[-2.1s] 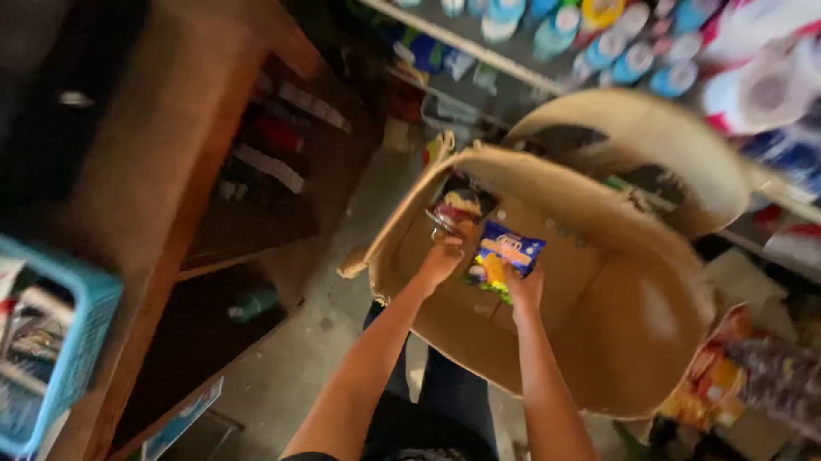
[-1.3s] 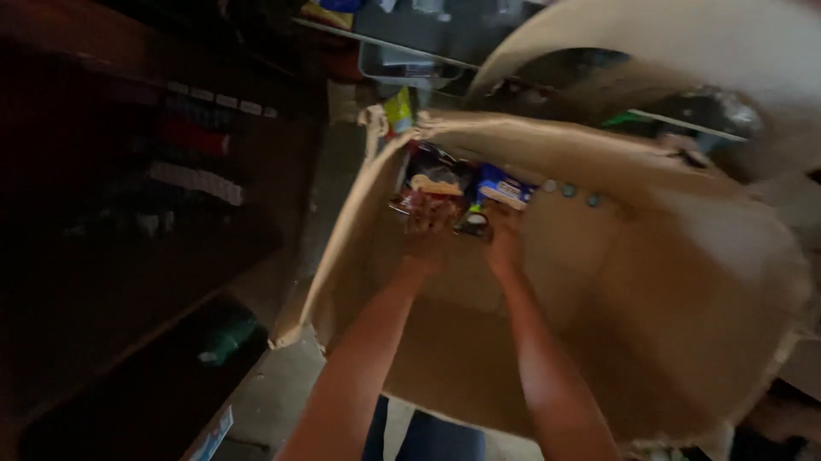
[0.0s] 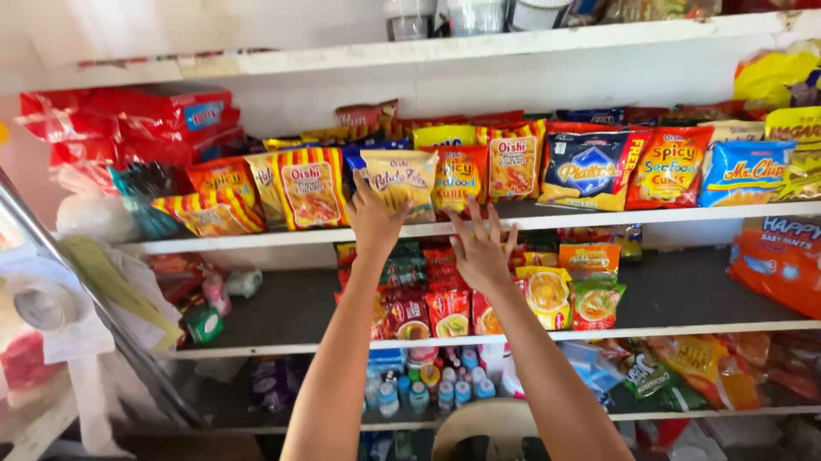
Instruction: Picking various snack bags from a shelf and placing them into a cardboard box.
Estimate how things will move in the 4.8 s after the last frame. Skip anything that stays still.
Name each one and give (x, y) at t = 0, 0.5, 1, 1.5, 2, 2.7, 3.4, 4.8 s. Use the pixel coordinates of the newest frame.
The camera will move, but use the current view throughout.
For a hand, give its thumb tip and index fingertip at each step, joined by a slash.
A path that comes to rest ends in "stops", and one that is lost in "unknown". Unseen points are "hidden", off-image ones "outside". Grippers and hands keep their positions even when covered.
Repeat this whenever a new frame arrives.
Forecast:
beige Potato Fries bag: (399, 184) (426, 239) (473, 456) (490, 439) (474, 418) (492, 438) stops
red Spicy Seafood Curls bag: (458, 178) (458, 178) hidden hidden hidden hidden (449, 194) (538, 453)
left hand: (412, 204)/(351, 172) (420, 255)/(393, 232) outside outside outside/(451, 455) (450, 416)/(446, 384) (442, 272)/(442, 232) outside
right hand: (454, 239)/(449, 212) (498, 261)/(488, 243) (488, 457)/(486, 460) (499, 439)/(501, 443) (482, 456)/(469, 426) (457, 414)/(447, 380) (463, 223)/(452, 205) (543, 459)/(551, 442)

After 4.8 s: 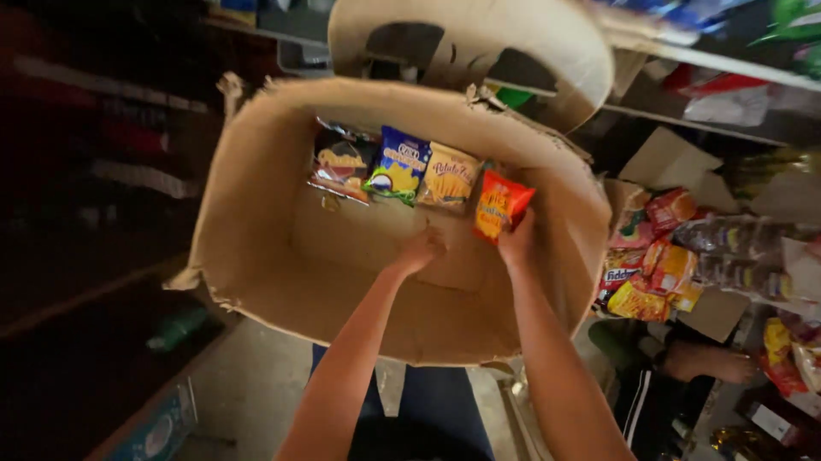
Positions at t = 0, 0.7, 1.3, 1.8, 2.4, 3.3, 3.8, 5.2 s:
red Spicy Seafood Curls bag: (502, 207) (501, 197) (505, 224) stops
yellow Ding Dong bag: hidden hidden hidden hidden hidden (407, 274) (376, 190) (394, 156)
left hand: (447, 247)/(447, 233) (458, 230)/(452, 198) (513, 39)/outside unknown
right hand: (504, 217)/(524, 202) (485, 220)/(486, 193) (590, 37)/outside unknown

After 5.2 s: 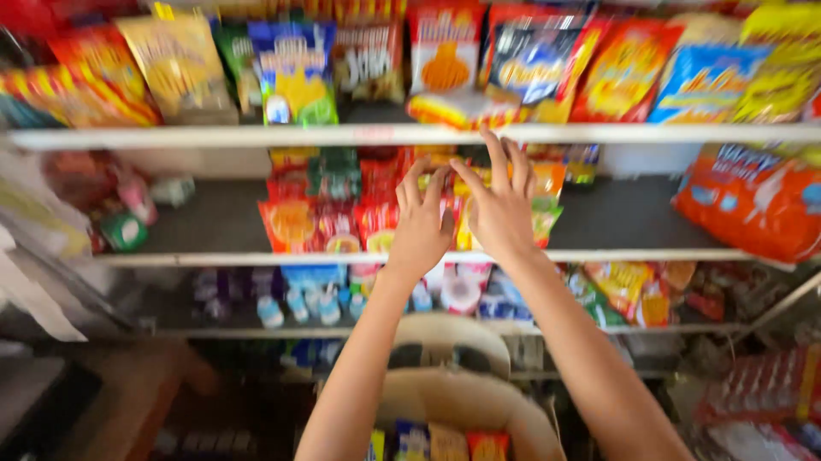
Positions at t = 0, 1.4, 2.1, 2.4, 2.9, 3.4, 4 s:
striped Oishi Prawn Crackers bag: (464, 109) (422, 381) (426, 338) (430, 348) (409, 436) stops
left hand: (446, 217)/(445, 165) (393, 424)/(387, 421) (399, 370)/(400, 370) (407, 375)/(406, 376) (411, 379)/(395, 346) (412, 223)/(394, 179) (324, 180)/(291, 136)
right hand: (477, 200)/(456, 161) (429, 394)/(435, 376) (424, 359)/(416, 344) (427, 370)/(416, 354) (422, 386)/(412, 357) (422, 234)/(411, 206) (332, 133)/(327, 128)

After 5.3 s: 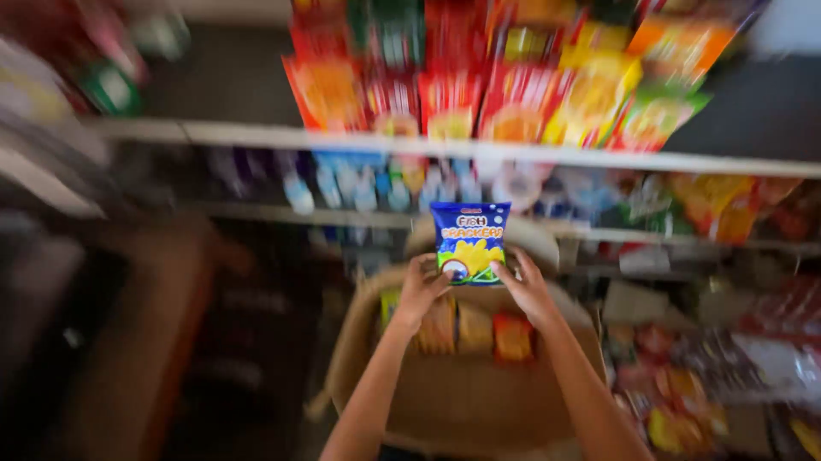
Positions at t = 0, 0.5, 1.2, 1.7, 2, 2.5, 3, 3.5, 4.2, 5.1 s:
blue Fish Crackers bag: (470, 243) (475, 290) (470, 272) (454, 316) stops
green Mang Juan chicharron bag: outside outside outside outside outside outside (353, 19) (471, 315) (488, 281) (502, 321)
left hand: (448, 274)/(436, 257) (453, 323)/(451, 315) (444, 298)/(438, 281) (422, 205)/(408, 172) (342, 47)/outside outside (338, 53)/(308, 7) (455, 320)/(448, 305) (472, 308)/(466, 283) (456, 268)/(460, 235)
right hand: (493, 264)/(497, 247) (488, 300)/(491, 293) (461, 297)/(455, 273) (434, 207)/(423, 180) (399, 75)/(397, 28) (390, 61)/outside (489, 79)/(487, 30) (489, 322)/(497, 306) (496, 299)/(504, 281) (461, 267)/(467, 237)

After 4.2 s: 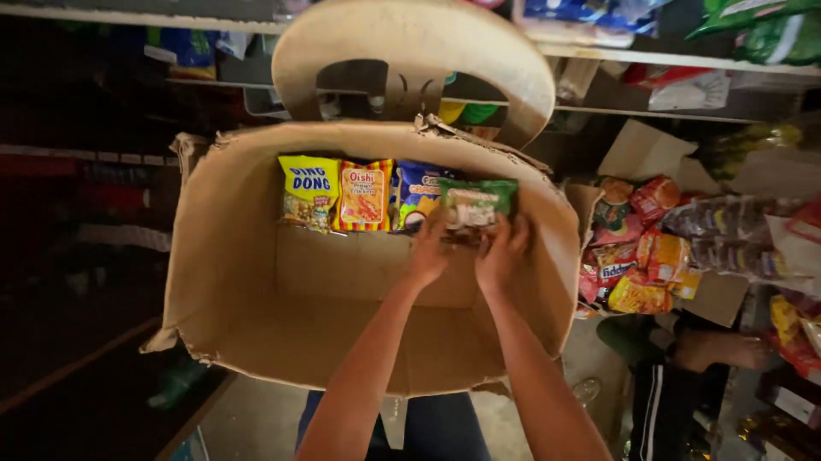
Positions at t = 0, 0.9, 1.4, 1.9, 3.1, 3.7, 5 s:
green Mang Juan chicharron bag: (476, 209) (492, 267) stops
brown Mang Juan chicharron bag: hidden hidden hidden hidden (276, 330) (323, 241) hidden
left hand: (449, 247)/(442, 209) (394, 212)/(399, 125) unknown
right hand: (485, 237)/(501, 210) (403, 213)/(413, 133) unknown

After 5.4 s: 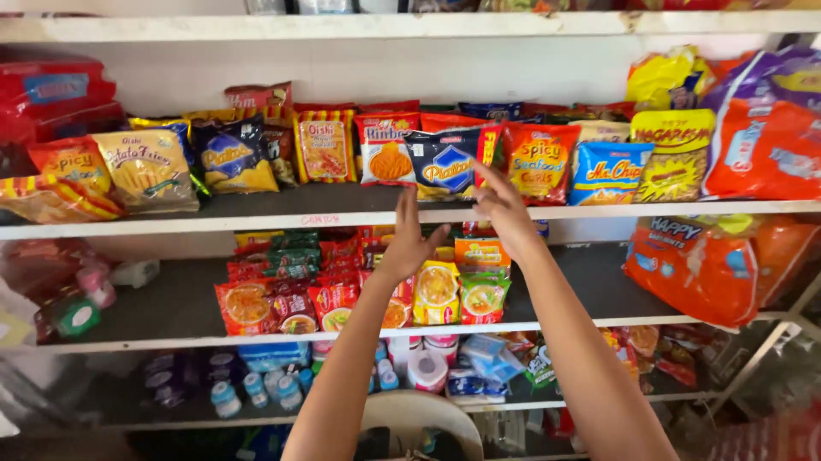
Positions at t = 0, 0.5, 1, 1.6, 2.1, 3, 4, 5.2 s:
navy Piattos bag with red strip: (452, 163) (385, 324) outside (385, 453) outside stops
red and white Rinbee bag: (386, 150) hidden hidden hidden hidden (375, 155) (372, 356) (408, 457)
left hand: (448, 232)/(415, 191) (391, 352)/(360, 316) outside outside outside/(348, 422) (391, 240)/(383, 206) (337, 351)/(374, 339) outside
right hand: (479, 205)/(475, 166) (408, 373)/(445, 311) outside outside (370, 452)/(370, 428) (392, 169)/(388, 126) (409, 348)/(410, 326) outside/(419, 460)

